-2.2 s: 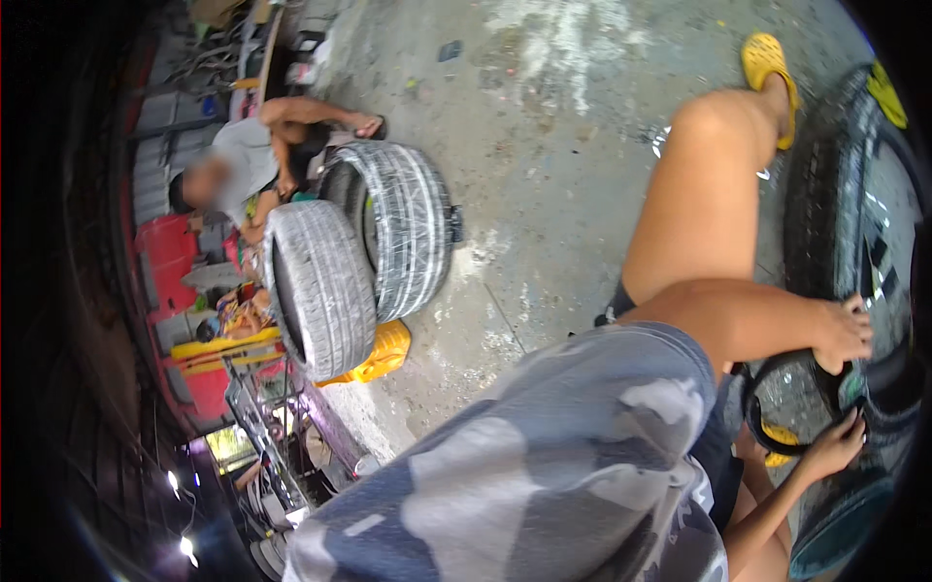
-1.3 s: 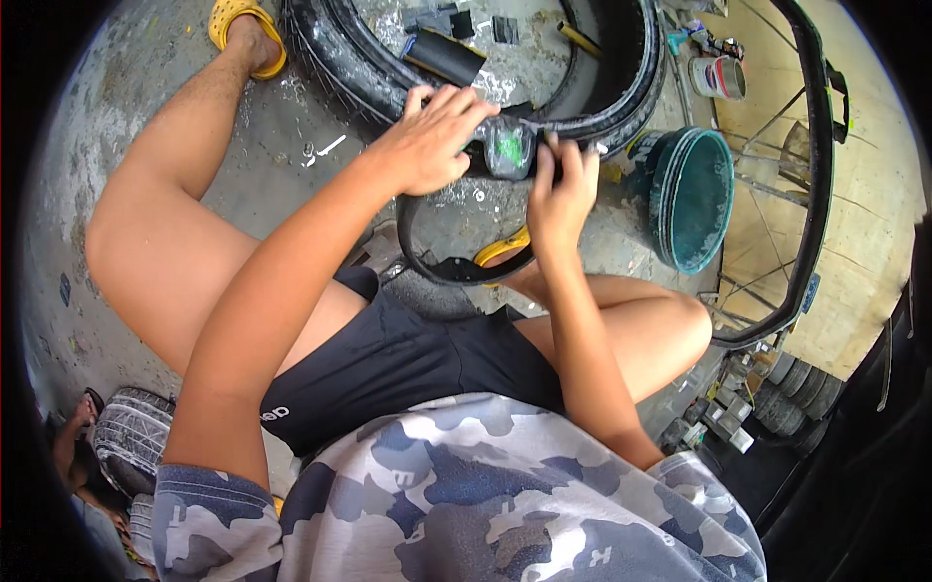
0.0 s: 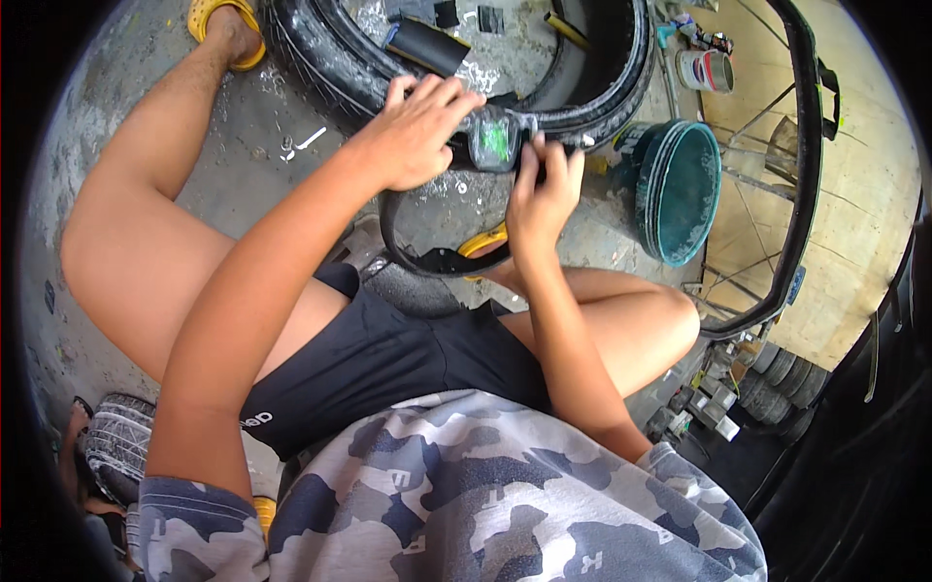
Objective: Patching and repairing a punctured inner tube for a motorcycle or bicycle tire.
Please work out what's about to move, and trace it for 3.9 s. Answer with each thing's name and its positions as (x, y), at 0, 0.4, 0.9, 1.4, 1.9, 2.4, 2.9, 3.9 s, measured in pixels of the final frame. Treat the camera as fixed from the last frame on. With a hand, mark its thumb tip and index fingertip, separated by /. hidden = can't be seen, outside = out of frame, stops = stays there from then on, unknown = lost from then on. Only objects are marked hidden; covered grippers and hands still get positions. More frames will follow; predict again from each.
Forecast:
black sandpaper-wrapped sanding block: (539, 162) (540, 165) (549, 131) (544, 159) (589, 143) (560, 146) (585, 155) (574, 159)
left hand: (438, 144)/(479, 98) (440, 144)/(480, 96) (446, 143)/(483, 94) (445, 142)/(481, 95) (441, 143)/(477, 95) (444, 143)/(482, 94) (442, 148)/(476, 99) (469, 140)/(480, 95)
right hand: (532, 148)/(538, 138) (530, 147)/(534, 141) (544, 120)/(548, 115) (532, 141)/(539, 130) (573, 132)/(581, 129) (548, 130)/(555, 125) (571, 137)/(579, 138) (581, 134)/(582, 138)

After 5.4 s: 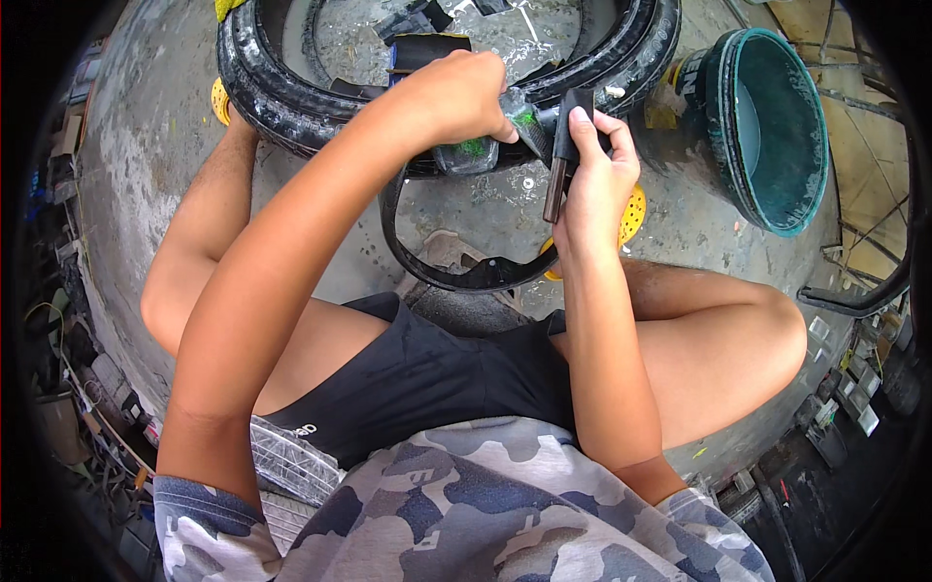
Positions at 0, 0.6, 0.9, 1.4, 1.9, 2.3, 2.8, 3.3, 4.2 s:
black rubber loop with green patch: (469, 157) (464, 149) (481, 143) (493, 144) (446, 152) (454, 162) (453, 162) (457, 156) (449, 166)
black sandpaper-wrapped sanding block: (565, 150) (538, 123) (521, 97) (525, 130) (462, 138) (450, 152) (453, 144) (450, 133) (480, 196)
left hand: (495, 134)/(488, 88) (467, 201)/(452, 91) (486, 186)/(460, 91) (475, 167)/(461, 85) (436, 123)/(466, 93) (447, 122)/(477, 95) (447, 126)/(476, 95) (451, 124)/(476, 94) (451, 142)/(484, 106)
right hand: (578, 111)/(577, 111) (531, 118)/(541, 101) (518, 101)/(521, 84) (514, 122)/(516, 108) (448, 130)/(454, 110) (439, 143)/(440, 118) (444, 143)/(439, 123) (439, 134)/(443, 117) (471, 164)/(465, 145)

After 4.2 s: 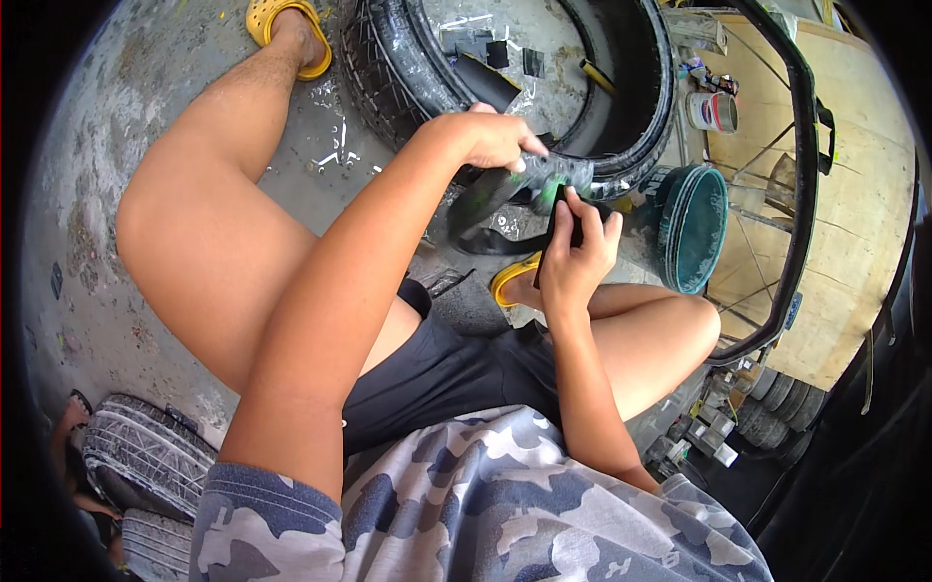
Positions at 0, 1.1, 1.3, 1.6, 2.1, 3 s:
black rubber loop with green patch: (498, 189) (510, 177) (527, 163) (528, 166) (517, 180) (571, 199)
black sandpaper-wrapped sanding block: (562, 226) (555, 186) (569, 163) (582, 133) (564, 197) (598, 199)
left hand: (516, 173)/(544, 158) (489, 210)/(482, 147) (499, 194)/(506, 130) (532, 183)/(520, 120) (499, 218)/(495, 129) (557, 227)/(567, 135)
right hand: (563, 202)/(569, 188) (549, 170)/(554, 166) (564, 148)/(567, 144) (579, 125)/(583, 122) (561, 181)/(565, 177) (606, 178)/(609, 170)

